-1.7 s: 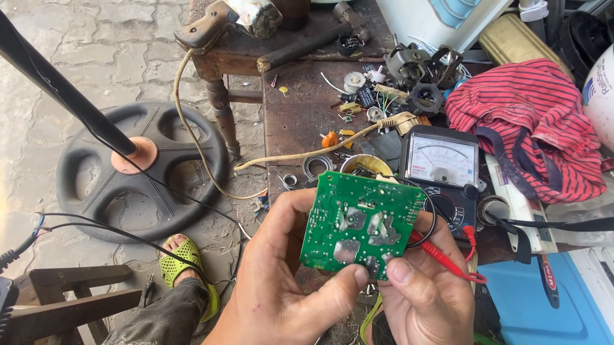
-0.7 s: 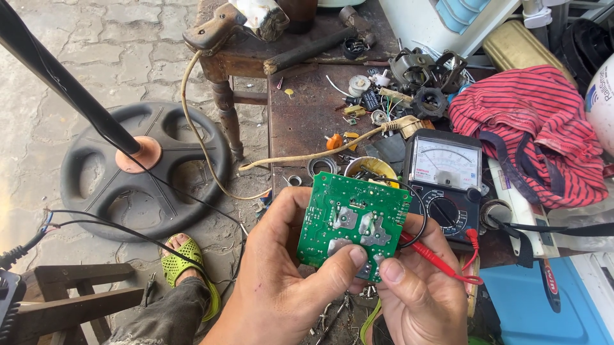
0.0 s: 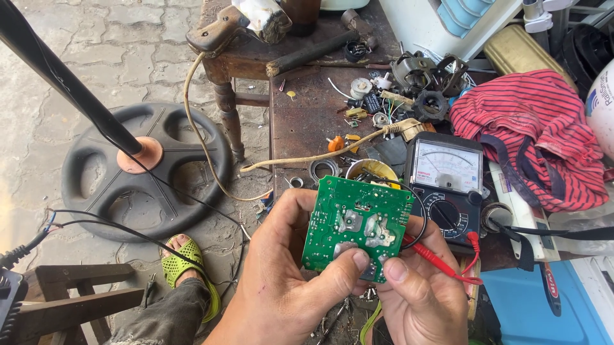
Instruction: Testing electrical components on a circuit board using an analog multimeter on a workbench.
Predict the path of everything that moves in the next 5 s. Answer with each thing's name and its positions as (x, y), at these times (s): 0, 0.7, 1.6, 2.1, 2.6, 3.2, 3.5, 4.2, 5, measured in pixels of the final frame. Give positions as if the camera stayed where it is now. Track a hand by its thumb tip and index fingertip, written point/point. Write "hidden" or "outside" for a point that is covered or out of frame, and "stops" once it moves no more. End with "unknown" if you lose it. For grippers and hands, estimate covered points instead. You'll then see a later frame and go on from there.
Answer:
green circuit board: (356, 228) (357, 227) (358, 228) (347, 219) (347, 217) (327, 216) (320, 231) (357, 264) (375, 248)
red multimeter probe: (431, 256) (431, 256) (430, 256) (416, 249) (412, 245) (383, 235) (394, 235) (384, 246) (450, 255)
black multimeter probe: hidden hidden hidden hidden hidden hidden hidden (391, 268) (432, 235)
left hand: (364, 256)/(347, 217) (362, 255)/(347, 218) (359, 262)/(349, 211) (354, 249)/(340, 213) (351, 243)/(336, 211) (333, 240)/(313, 193) (327, 249)/(304, 218) (341, 250)/(339, 250) (340, 251)/(339, 241)
right hand: (393, 265)/(390, 219) (393, 263)/(392, 221) (389, 260)/(389, 217) (376, 250)/(378, 217) (373, 247)/(376, 217) (347, 239)/(349, 212) (359, 246)/(364, 219) (405, 232)/(361, 236) (402, 258)/(417, 224)

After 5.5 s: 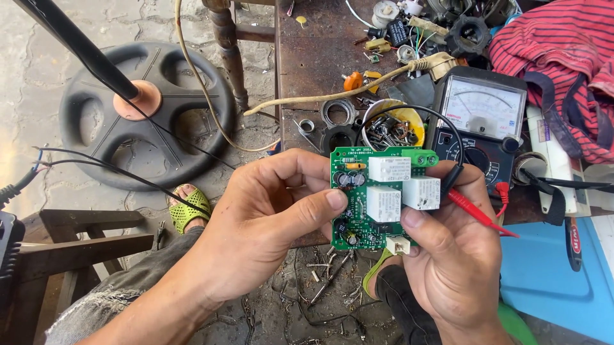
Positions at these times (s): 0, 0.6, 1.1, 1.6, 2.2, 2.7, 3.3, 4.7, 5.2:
green circuit board: (382, 198) (381, 200) (380, 200) (380, 200) (377, 200) (377, 199) (372, 200) (333, 196) (326, 211)
red multimeter probe: (467, 206) (468, 208) (468, 208) (466, 209) (464, 208) (461, 208) (460, 211) (413, 188) (431, 171)
black multimeter probe: (449, 182) (449, 183) (448, 184) (447, 186) (445, 185) (441, 185) (440, 190) (414, 189) (440, 214)
left hand: (343, 199)/(344, 189) (341, 201)/(342, 191) (342, 200)/(338, 195) (331, 194)/(342, 191) (331, 193)/(343, 192) (329, 191)/(345, 191) (323, 186)/(336, 196) (323, 192)/(315, 190) (327, 189)/(345, 179)
right hand: (409, 215)/(434, 176) (408, 216)/(436, 177) (407, 216)/(437, 177) (406, 218)/(437, 175) (399, 217)/(434, 173) (399, 216)/(430, 174) (395, 221)/(430, 181) (386, 193)/(389, 177) (480, 172)/(422, 174)

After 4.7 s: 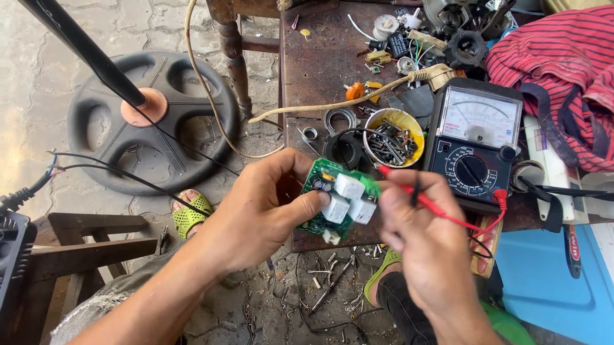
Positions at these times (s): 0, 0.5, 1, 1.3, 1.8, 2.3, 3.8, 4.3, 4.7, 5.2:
green circuit board: (338, 201) (330, 216) (333, 206) stops
red multimeter probe: (414, 194) (432, 177) (447, 188) (439, 184) (400, 171) (400, 192) (358, 211) stops
black multimeter probe: (415, 195) (441, 220) (422, 194) (416, 188) (332, 156) (265, 158) (314, 218) (314, 219) (323, 218) (323, 219)
left hand: (328, 197)/(320, 195) (331, 195)/(349, 185) (330, 166)/(336, 162) (338, 158)/(326, 149) (321, 176)/(319, 184) (291, 181)/(287, 171) (322, 200)/(314, 201) (323, 199)/(315, 203) (328, 194)/(322, 201) (326, 195)/(320, 204)
right hand: (389, 199)/(392, 183) (479, 179)/(423, 180) (424, 183)/(415, 176) (414, 179)/(408, 169) (384, 172)/(369, 155) (379, 183)/(373, 181) (338, 199)/(340, 192) stops

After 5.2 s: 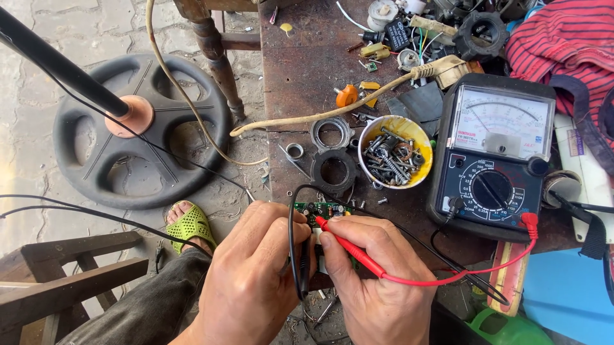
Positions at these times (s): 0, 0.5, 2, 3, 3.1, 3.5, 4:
green circuit board: (324, 234) (324, 234) (324, 234) (324, 234) (324, 234) (334, 231) (337, 219)
red multimeter probe: (352, 249) (351, 247) (366, 247) (466, 248) (502, 231) (486, 228) (523, 245)
black multimeter probe: (304, 263) (304, 263) (296, 248) (446, 242) (473, 231) (455, 225) (497, 235)
left hand: (308, 232)/(301, 241) (309, 233)/(303, 239) (311, 237)/(293, 238) (377, 300)/(372, 182) (355, 295)/(335, 179) (335, 272)/(348, 186) (317, 208)/(357, 202)
right hand: (328, 233)/(328, 226) (328, 231)/(327, 226) (337, 235)/(339, 226) (462, 238)/(434, 231) (507, 208)/(464, 216) (416, 218)/(440, 212) (497, 209)/(494, 222)

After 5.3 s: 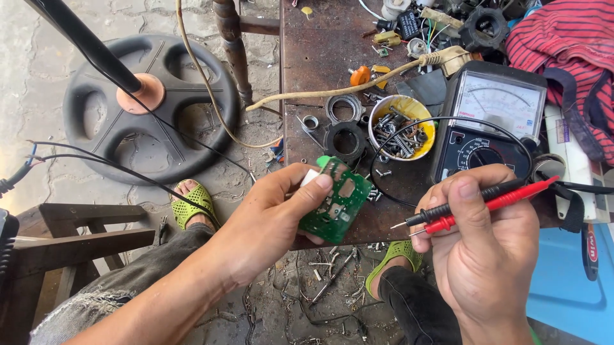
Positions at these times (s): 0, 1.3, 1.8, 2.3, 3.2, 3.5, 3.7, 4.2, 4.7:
red multimeter probe: (482, 208) (468, 206) (446, 204) (415, 190) (397, 160) (400, 165) (417, 175) (428, 187) (410, 188)
black multimeter probe: (462, 203) (449, 200) (427, 200) (399, 187) (381, 150) (376, 164) (350, 151) (290, 119) (299, 132)
left hand: (327, 178)/(335, 198) (317, 200)/(322, 166) (314, 198)/(314, 164) (311, 197)/(309, 164) (357, 208)/(345, 194) (346, 214)/(337, 188) (315, 168)/(323, 158) (313, 153)/(312, 146) (323, 160)/(320, 161)
right hand: (461, 182)/(458, 195) (437, 182)/(437, 194) (411, 184)/(414, 194) (379, 171)/(381, 182) (361, 146)/(363, 154) (351, 155)/(357, 160) (385, 157)/(374, 155) (385, 188)/(384, 183) (374, 188)/(372, 184)

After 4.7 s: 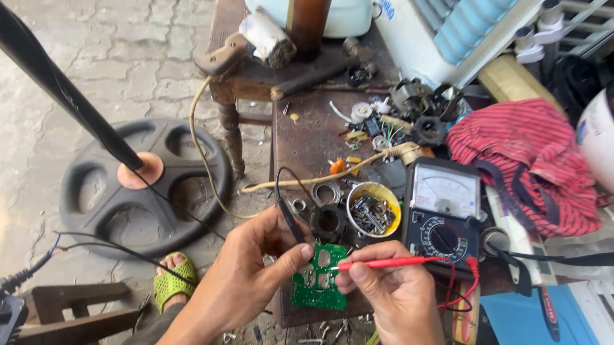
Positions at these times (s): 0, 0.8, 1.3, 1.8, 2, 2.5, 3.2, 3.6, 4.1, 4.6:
red multimeter probe: (382, 264) (373, 260) (372, 260) (365, 256) (376, 253) (383, 253) (381, 254) (377, 256) (364, 259) (372, 261)
black multimeter probe: (291, 222) (293, 226) (290, 223) (290, 224) (287, 220) (279, 223) (277, 231) (270, 227) (270, 226) (279, 233)
left hand: (310, 245)/(308, 245) (310, 249)/(312, 244) (309, 246)/(308, 244) (311, 246)/(308, 242) (305, 240)/(300, 243) (301, 246)/(301, 239) (298, 252)/(295, 241) (290, 248)/(285, 241) (291, 247)/(284, 240) (297, 253)/(296, 246)
right hand: (353, 265)/(351, 260) (350, 259)/(342, 254) (344, 261)/(339, 255) (340, 253)/(336, 250) (350, 253)/(345, 246) (350, 255)/(355, 245) (354, 249)/(356, 245) (349, 254)/(357, 247) (337, 257)/(341, 252) (346, 259)/(350, 258)

